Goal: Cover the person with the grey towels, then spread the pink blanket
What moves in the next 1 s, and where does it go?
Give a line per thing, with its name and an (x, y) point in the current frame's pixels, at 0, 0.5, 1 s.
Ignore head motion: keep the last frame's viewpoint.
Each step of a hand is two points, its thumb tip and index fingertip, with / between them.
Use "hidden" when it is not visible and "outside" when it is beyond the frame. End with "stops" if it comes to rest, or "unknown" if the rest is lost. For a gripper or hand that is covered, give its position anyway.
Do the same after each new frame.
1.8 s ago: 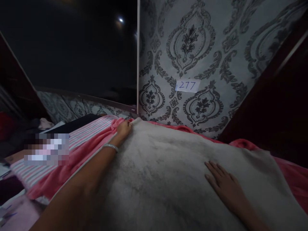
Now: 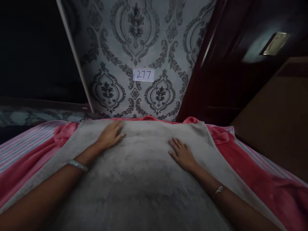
grey towel with woven band: (144, 180) (149, 174) (143, 192)
left hand: (122, 134)/(123, 123) (141, 132)/(140, 124) (111, 139)/(112, 131)
right hand: (170, 151)/(168, 140) (173, 132)/(175, 127) (211, 138)/(218, 130)

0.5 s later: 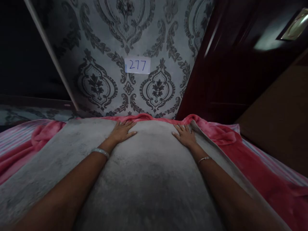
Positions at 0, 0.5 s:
grey towel with woven band: (144, 180) (138, 199)
left hand: (136, 132)/(135, 123) (100, 140)/(103, 131)
right hand: (172, 132)/(174, 125) (215, 139)/(223, 130)

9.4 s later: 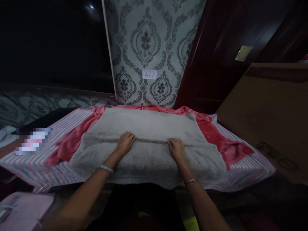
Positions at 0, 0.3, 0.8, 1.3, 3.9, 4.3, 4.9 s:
grey towel with woven band: (148, 144) (144, 144) (145, 143) (146, 148) (148, 161) (155, 162) (147, 146)
left hand: (133, 139)/(134, 138) (113, 139)/(114, 138) (107, 138)/(108, 138) (101, 142)/(101, 142) (79, 144)/(80, 146) (42, 121)/(51, 124) (116, 129)/(114, 125)
right hand: (169, 142)/(166, 141) (168, 142)/(165, 140) (191, 144)/(188, 143) (198, 148)/(194, 147) (221, 169)/(221, 172) (251, 148)/(251, 156) (188, 139)/(188, 134)

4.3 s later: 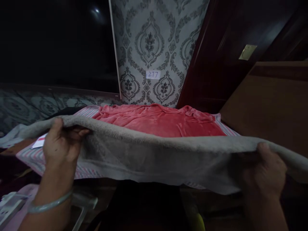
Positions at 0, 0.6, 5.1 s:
grey towel with woven band: (161, 154) (151, 144) (143, 135)
left hand: (61, 116)/(68, 119) (121, 127)/(120, 123) (120, 144)/(121, 139)
right hand: (254, 143)/(254, 151) (192, 137)/(192, 132) (217, 151)/(216, 149)

